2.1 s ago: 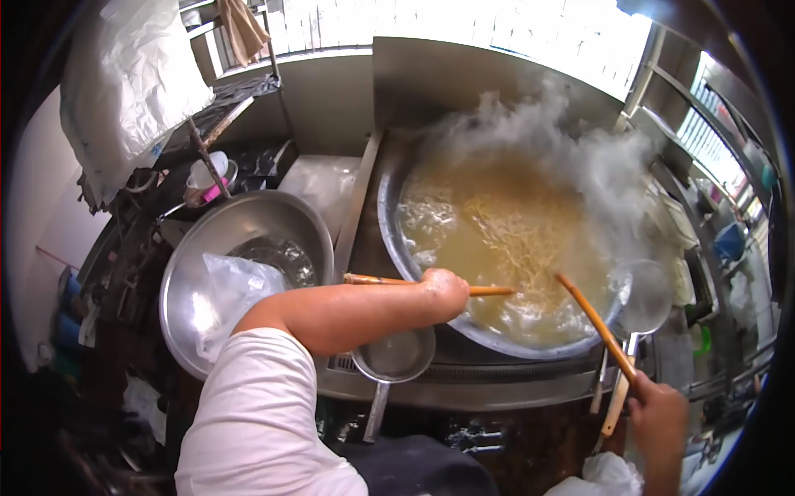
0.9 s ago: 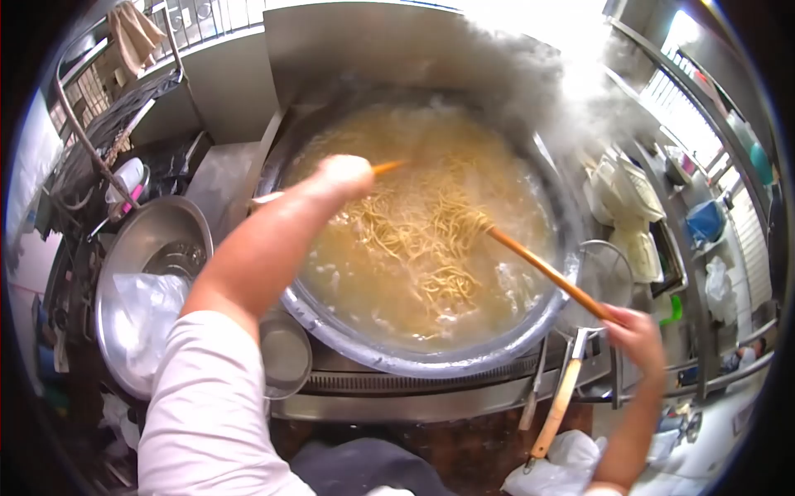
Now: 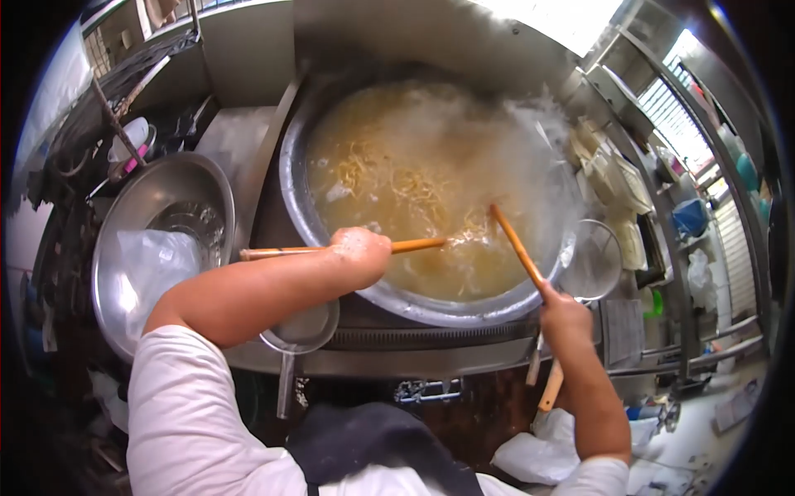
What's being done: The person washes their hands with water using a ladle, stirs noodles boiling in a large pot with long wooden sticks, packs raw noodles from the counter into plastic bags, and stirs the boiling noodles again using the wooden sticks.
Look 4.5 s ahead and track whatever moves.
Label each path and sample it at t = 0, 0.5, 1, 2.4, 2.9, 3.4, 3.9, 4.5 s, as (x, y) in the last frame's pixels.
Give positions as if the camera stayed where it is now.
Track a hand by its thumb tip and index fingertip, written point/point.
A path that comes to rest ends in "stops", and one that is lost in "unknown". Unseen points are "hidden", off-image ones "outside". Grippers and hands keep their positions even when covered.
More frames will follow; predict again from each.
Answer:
long wooden stick: (342, 249) (248, 251) (299, 147) (321, 269) (278, 158) (379, 175) (356, 253) (241, 287)
long wooden stick: (522, 254) (494, 248) (528, 219) (577, 285) (495, 222) (621, 245) (503, 193) (448, 206)
left hand: (372, 261)/(373, 254) (229, 264)/(230, 259) (315, 150)/(308, 154) (339, 285)/(338, 275) (204, 205)/(205, 207) (375, 187)/(366, 186) (390, 254)/(387, 251) (216, 304)/(223, 294)
right hand: (551, 306)/(546, 284) (516, 275)/(516, 260) (549, 245)/(546, 236) (626, 323)/(618, 306) (491, 219)/(487, 222) (697, 296)/(693, 294) (525, 219)/(527, 215) (494, 227)/(494, 217)

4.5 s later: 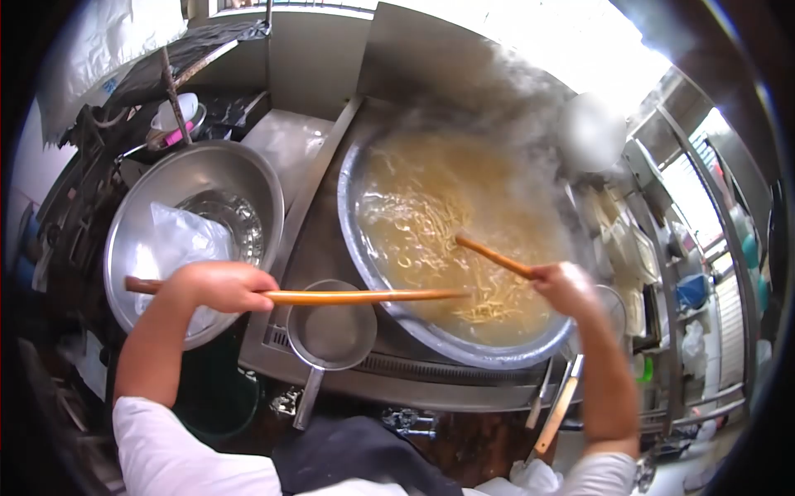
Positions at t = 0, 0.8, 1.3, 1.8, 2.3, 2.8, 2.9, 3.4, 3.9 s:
long wooden stick: (298, 298) (390, 213) (398, 247) (264, 197) (413, 187) (453, 232) (448, 239) (368, 287) (324, 248)
long wooden stick: (501, 259) (573, 303) (587, 360) (494, 291) (576, 325) (579, 287) (559, 275) (583, 321) (510, 260)
left hand: (270, 309)/(275, 300) (415, 227)/(412, 222) (424, 264)/(422, 260) (237, 216)/(236, 217) (434, 194)/(430, 190) (471, 257)/(474, 245) (469, 261)/(469, 251) (395, 303)/(393, 299) (284, 261)/(284, 253)
right hand: (538, 285)/(537, 275) (629, 369)/(625, 358) (649, 388)/(644, 381) (498, 292)/(495, 290) (626, 378)/(623, 368) (602, 312)/(604, 302) (571, 298)/(573, 288) (647, 397)/(648, 369) (514, 273)/(513, 269)

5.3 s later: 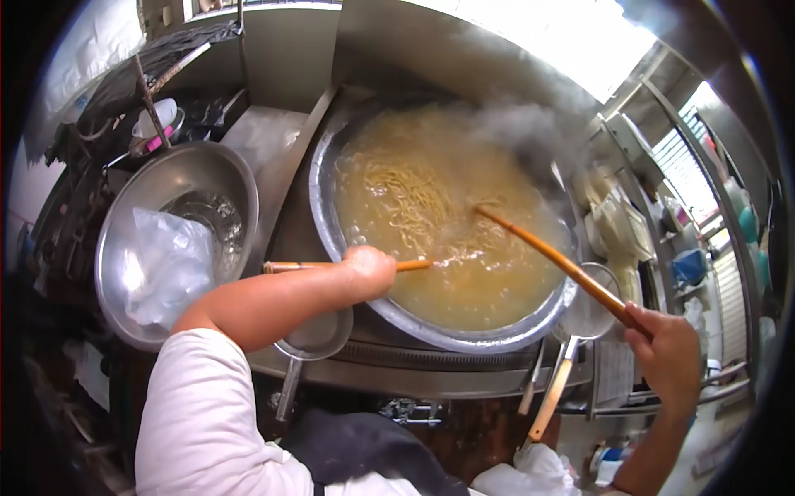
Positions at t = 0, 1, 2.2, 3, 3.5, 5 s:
long wooden stick: (348, 267) (261, 197) (192, 262) (247, 341) (249, 335) (249, 335)
long wooden stick: (568, 265) (509, 236) (586, 305) (225, 329) (253, 311) (253, 319)
translucent white plastic bag: (169, 267) (169, 267) (169, 267) (169, 267) (158, 270) (121, 263)
left hand: (377, 281)/(377, 274) (250, 217)/(249, 207) (150, 290)/(156, 271) (250, 362)/(246, 341) (168, 324)/(170, 324) (69, 208)/(78, 200)
right hand: (630, 334)/(631, 306) (527, 266)/(527, 258) (652, 366)/(657, 345) (244, 401)/(243, 410) (251, 394)/(267, 387) (257, 439)/(264, 429)

